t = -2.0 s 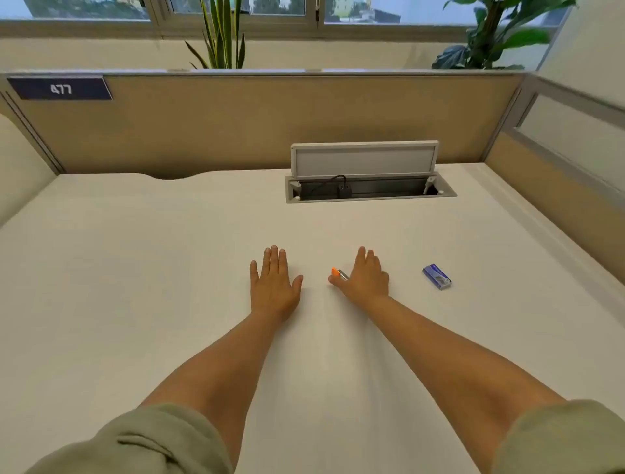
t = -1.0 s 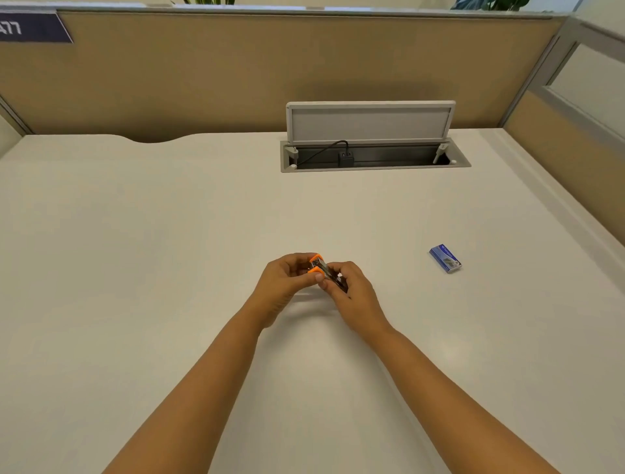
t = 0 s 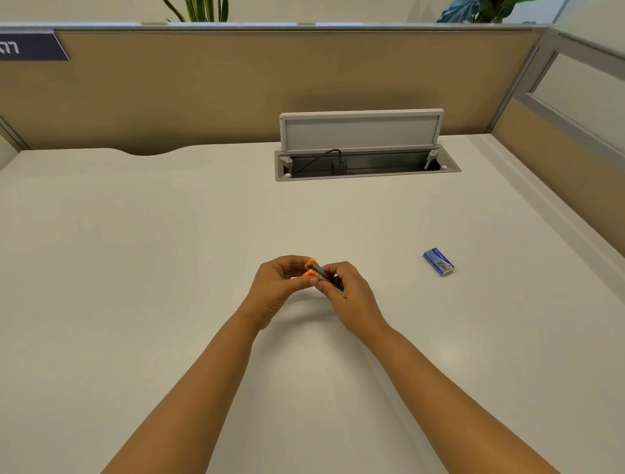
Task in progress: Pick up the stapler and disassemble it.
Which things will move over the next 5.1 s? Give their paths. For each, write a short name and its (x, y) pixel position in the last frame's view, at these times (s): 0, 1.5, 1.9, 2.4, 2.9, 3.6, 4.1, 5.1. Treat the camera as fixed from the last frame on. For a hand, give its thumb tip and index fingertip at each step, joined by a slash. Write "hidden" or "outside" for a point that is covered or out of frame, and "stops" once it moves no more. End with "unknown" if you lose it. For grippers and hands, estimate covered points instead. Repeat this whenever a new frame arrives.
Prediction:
metal stapler with orange tips: (323, 273) (366, 259) (317, 285) (319, 288) (323, 295) (318, 289) (301, 293) (304, 291)
left hand: (317, 279)/(316, 262) (322, 273)/(326, 273) (312, 273)/(320, 279) (319, 282)/(322, 282) (323, 288)/(327, 288) (319, 274)/(325, 276) (299, 269)/(303, 290) (288, 268)/(298, 292)
right hand: (314, 277)/(319, 274) (359, 260)/(364, 265) (360, 270)/(357, 262) (361, 279)/(370, 278) (358, 261)/(352, 266) (331, 267)/(331, 264) (307, 281)/(311, 285) (308, 280)/(310, 285)

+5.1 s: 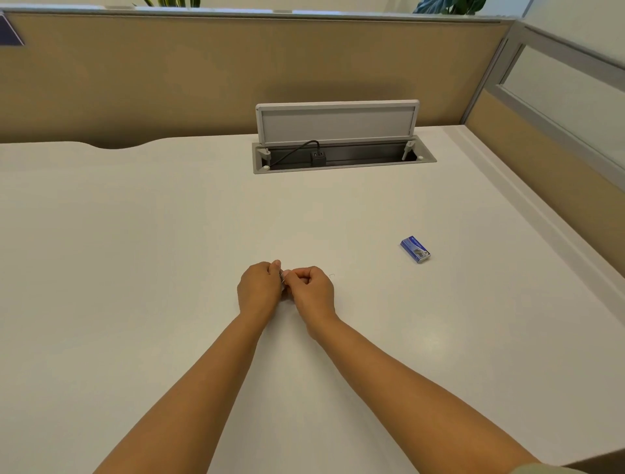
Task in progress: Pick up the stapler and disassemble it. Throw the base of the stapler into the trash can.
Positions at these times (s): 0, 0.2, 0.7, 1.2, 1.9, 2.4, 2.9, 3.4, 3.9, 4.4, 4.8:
metal stapler with orange tips: (283, 282) (277, 295) (256, 296) (259, 293) (258, 294) (261, 295) (297, 264) (300, 275) (234, 307) (254, 297) (254, 297)
left hand: (267, 260)/(277, 284) (252, 256)/(268, 273) (241, 250)/(256, 256) (232, 247)/(252, 249) (267, 262)/(274, 261) (276, 264)/(283, 267) (289, 270)/(295, 274) (292, 276)/(294, 272) (287, 274)/(292, 270) (308, 271)/(312, 265) (321, 282)/(328, 277)
right hand: (287, 272)/(290, 276) (293, 282)/(296, 286) (290, 291)/(297, 286) (269, 342)/(281, 324) (337, 273)/(335, 276) (346, 272)/(342, 276) (339, 268)/(339, 273) (333, 280)/(335, 278) (346, 279)/(343, 284) (341, 272)/(343, 277) (330, 279)/(334, 288)

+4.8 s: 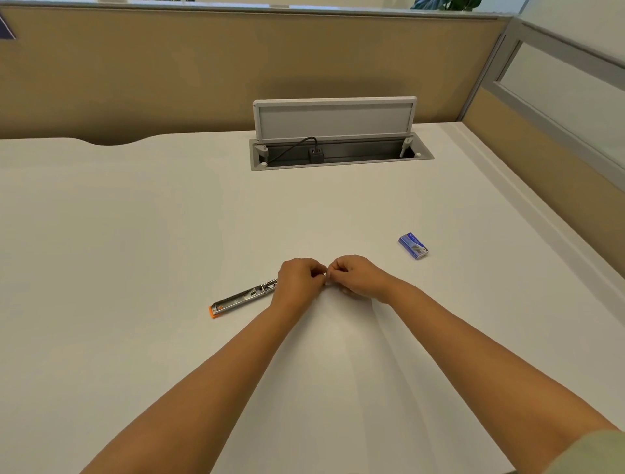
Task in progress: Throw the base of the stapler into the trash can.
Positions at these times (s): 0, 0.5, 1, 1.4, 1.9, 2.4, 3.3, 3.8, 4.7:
left hand: (319, 278)/(327, 274) (318, 275)/(320, 278) (339, 279)/(341, 280) (355, 296)/(351, 278) (424, 332)/(416, 307) (522, 421)/(517, 375) outside/(624, 378) outside outside
right hand: (329, 275)/(333, 284) (328, 267)/(327, 272) (343, 272)/(344, 275) (377, 267)/(375, 273) (475, 323)/(473, 333) (602, 427)/(592, 430) outside outside outside

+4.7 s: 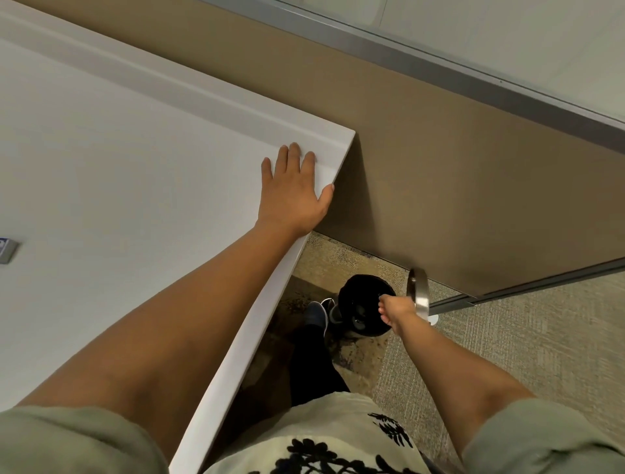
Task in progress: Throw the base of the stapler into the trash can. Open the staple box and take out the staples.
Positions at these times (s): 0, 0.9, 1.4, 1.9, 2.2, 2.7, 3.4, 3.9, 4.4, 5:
small blue staple box: (7, 250) (7, 250) (7, 250) (7, 250) (7, 250) (7, 250) outside outside outside outside
left hand: (329, 182)/(310, 150) (329, 183)/(311, 152) (282, 214)/(274, 206) (192, 296)/(194, 286) (168, 298)/(170, 287) (58, 300)/(61, 285) outside outside outside outside
right hand: (381, 298)/(380, 302) (398, 288)/(395, 288) (398, 202)/(396, 202) (235, 205)/(234, 215) (188, 208)/(192, 215) (82, 196)/(88, 205) outside outside outside outside

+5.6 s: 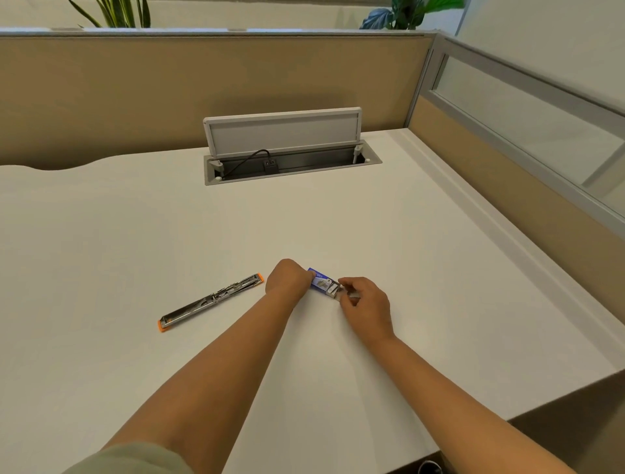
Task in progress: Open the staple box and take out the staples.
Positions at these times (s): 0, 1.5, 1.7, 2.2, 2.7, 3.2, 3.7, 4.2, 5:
metal stapler with orange tips: (211, 301) (211, 301) (211, 301) (211, 301) (211, 301) (211, 301) (211, 301) (211, 301) (223, 295)
small blue staple box: (324, 283) (324, 282) (322, 282) (323, 281) (321, 279) (319, 274) (318, 272) (319, 272) (335, 240)
strip of staples: hidden (352, 275) (349, 274) (341, 272) (339, 273) (337, 267) (337, 266) (342, 264) (317, 254)
left hand: (309, 274)/(301, 280) (310, 272)/(301, 271) (309, 272)/(303, 271) (308, 271)/(304, 272) (309, 274)/(308, 269) (305, 273)/(305, 258) (305, 273)/(307, 257) (304, 277)/(302, 253) (232, 308)/(214, 295)
right hand: (346, 291)/(339, 281) (358, 283)/(353, 282) (353, 281)/(347, 279) (350, 278)/(344, 280) (345, 280)/(341, 281) (342, 276)/(338, 275) (341, 274)/(337, 275) (347, 271)/(341, 273) (329, 257)/(322, 260)

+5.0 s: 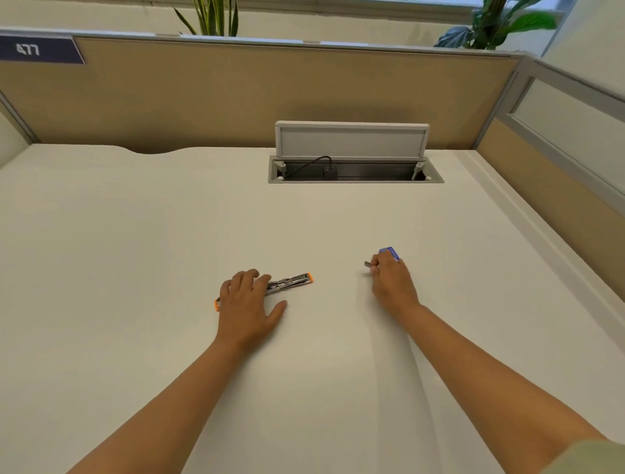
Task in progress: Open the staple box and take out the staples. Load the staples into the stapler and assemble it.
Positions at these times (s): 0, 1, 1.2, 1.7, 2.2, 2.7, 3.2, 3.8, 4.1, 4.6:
metal stapler with orange tips: (275, 287) (260, 289) (260, 289) (260, 289) (263, 291) (293, 264) (275, 306) (283, 290) (286, 294) (275, 321)
strip of staples: (368, 264) (305, 295) (302, 295) (297, 301) (328, 273) (334, 266) (333, 267) (332, 268) (332, 267) (321, 272)
left hand: (282, 301)/(266, 286) (298, 296)/(303, 294) (298, 297)/(303, 294) (293, 300)/(298, 296) (293, 282)/(284, 270) (291, 269)/(286, 266) (285, 258)/(293, 285) (294, 274)/(290, 293) (286, 286)/(303, 301) (287, 297)/(307, 300)
right hand: (380, 269)/(372, 271) (304, 297)/(307, 293) (305, 293)/(302, 294) (295, 301)/(293, 304) (328, 277)/(327, 277) (335, 270)/(333, 270) (334, 271)/(331, 271) (334, 271)/(332, 271) (333, 271)/(332, 270) (321, 276)/(321, 274)

